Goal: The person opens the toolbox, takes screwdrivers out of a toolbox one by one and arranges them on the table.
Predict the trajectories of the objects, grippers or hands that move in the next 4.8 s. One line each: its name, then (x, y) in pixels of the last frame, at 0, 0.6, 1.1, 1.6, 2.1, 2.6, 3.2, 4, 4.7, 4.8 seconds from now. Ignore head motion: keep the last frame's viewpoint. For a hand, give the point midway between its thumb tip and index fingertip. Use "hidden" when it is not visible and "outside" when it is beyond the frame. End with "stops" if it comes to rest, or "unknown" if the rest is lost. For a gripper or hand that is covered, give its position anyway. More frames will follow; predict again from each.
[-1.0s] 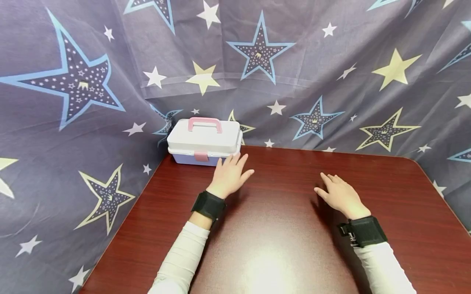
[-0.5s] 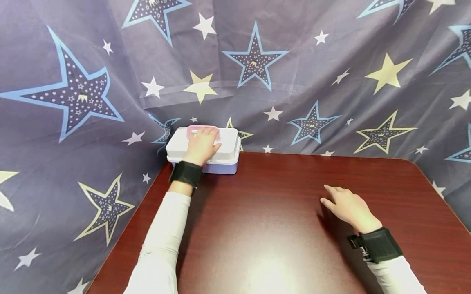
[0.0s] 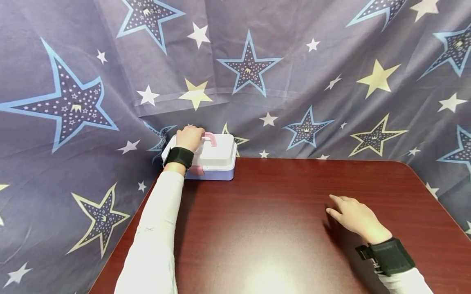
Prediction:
white and blue toolbox with pink handle: (200, 158) (200, 157) (212, 164) (241, 181) (267, 199) (284, 211) (277, 201) stops
left hand: (195, 135) (192, 137) (203, 145) (234, 162) (264, 177) (279, 181) (266, 172) (256, 167) (248, 190) (248, 191)
right hand: (318, 202) (322, 205) (320, 206) (322, 207) (325, 209) unknown

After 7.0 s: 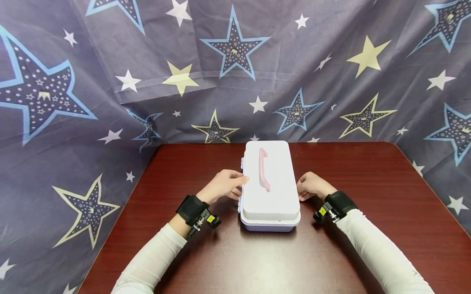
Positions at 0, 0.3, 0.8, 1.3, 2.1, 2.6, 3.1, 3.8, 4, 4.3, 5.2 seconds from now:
white and blue toolbox with pink handle: (269, 187) (269, 187) (269, 188) (270, 188) (265, 182) (259, 181) (250, 182) (243, 181) (242, 182) (241, 182) (265, 186)
left hand: (238, 178) (239, 178) (250, 160) (258, 166) (228, 159) (207, 163) (196, 174) (190, 181) (189, 175) (190, 177) (210, 187)
right hand: (287, 191) (287, 191) (304, 192) (304, 195) (306, 197) (305, 197) (303, 197) (304, 198) (303, 199) (303, 199) (312, 195)

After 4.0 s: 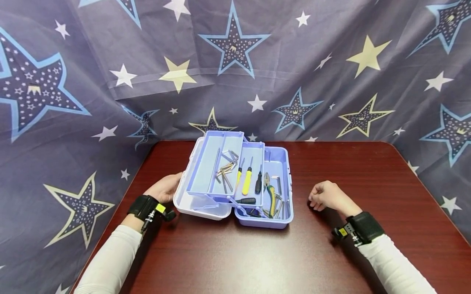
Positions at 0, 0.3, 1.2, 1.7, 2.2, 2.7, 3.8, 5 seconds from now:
white and blue toolbox with pink handle: (239, 181) (238, 182) (263, 186) (273, 186) stops
black-handled screwdriver: (258, 180) (258, 180) (258, 180) (258, 180) (258, 180) (258, 180) (285, 194) (342, 177)
left hand: (186, 174) (187, 176) (207, 186) (212, 189) stops
right hand: (301, 199) (301, 199) (310, 195) (317, 194) (321, 192) (313, 177) (278, 184) (335, 176)

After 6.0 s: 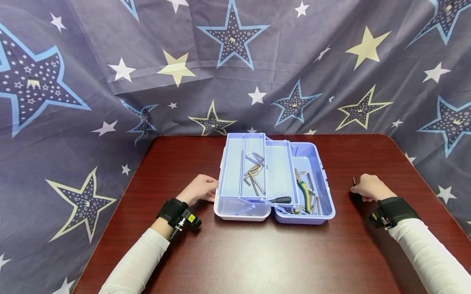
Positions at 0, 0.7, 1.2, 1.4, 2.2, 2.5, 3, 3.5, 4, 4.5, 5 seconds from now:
black-handled screwdriver: (280, 200) (280, 200) (280, 200) (280, 200) (280, 200) (280, 200) (276, 200) (276, 196) (280, 191) (322, 177) (356, 176)
right hand: (346, 193) (350, 183) (334, 172) (322, 170) (277, 180) (273, 195) (274, 199) (274, 197) (282, 191) (324, 182) (354, 182)

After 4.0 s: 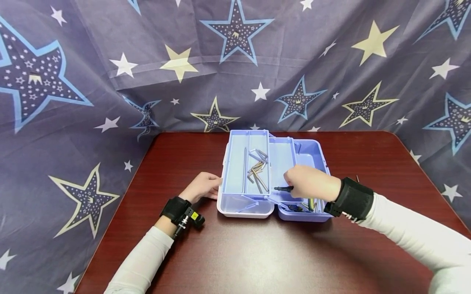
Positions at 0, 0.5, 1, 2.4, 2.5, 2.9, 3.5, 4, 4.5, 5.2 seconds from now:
white and blue toolbox with pink handle: (277, 177) (277, 177) (277, 177) (278, 177) (278, 177) (276, 173) (273, 166) (272, 172) stops
black-handled screwdriver: (283, 189) (327, 175) (361, 174) (352, 189) stops
left hand: (216, 182) (216, 182) (216, 182) (218, 182) (218, 182) (216, 175) (210, 166) (212, 177) (212, 183) (211, 183)
right hand: (286, 189) (328, 180) (358, 180) (344, 191) (345, 190) (350, 192) (353, 194) (352, 193) (350, 194) (339, 172)

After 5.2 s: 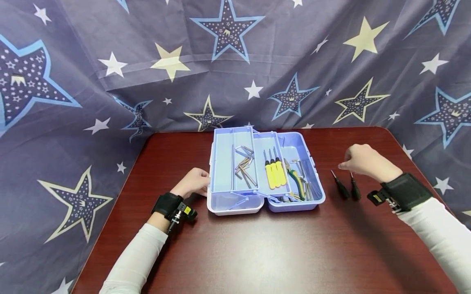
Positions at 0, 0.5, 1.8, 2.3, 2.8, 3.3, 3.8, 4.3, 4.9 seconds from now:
yellow-handled screwdriver: (269, 171) (269, 171) (270, 170) (298, 160) (336, 168) (333, 186) (332, 188) stops
right hand: (332, 169) (286, 163) (261, 169) (289, 161) (326, 169) (323, 185) (322, 185) (321, 164) (278, 160)

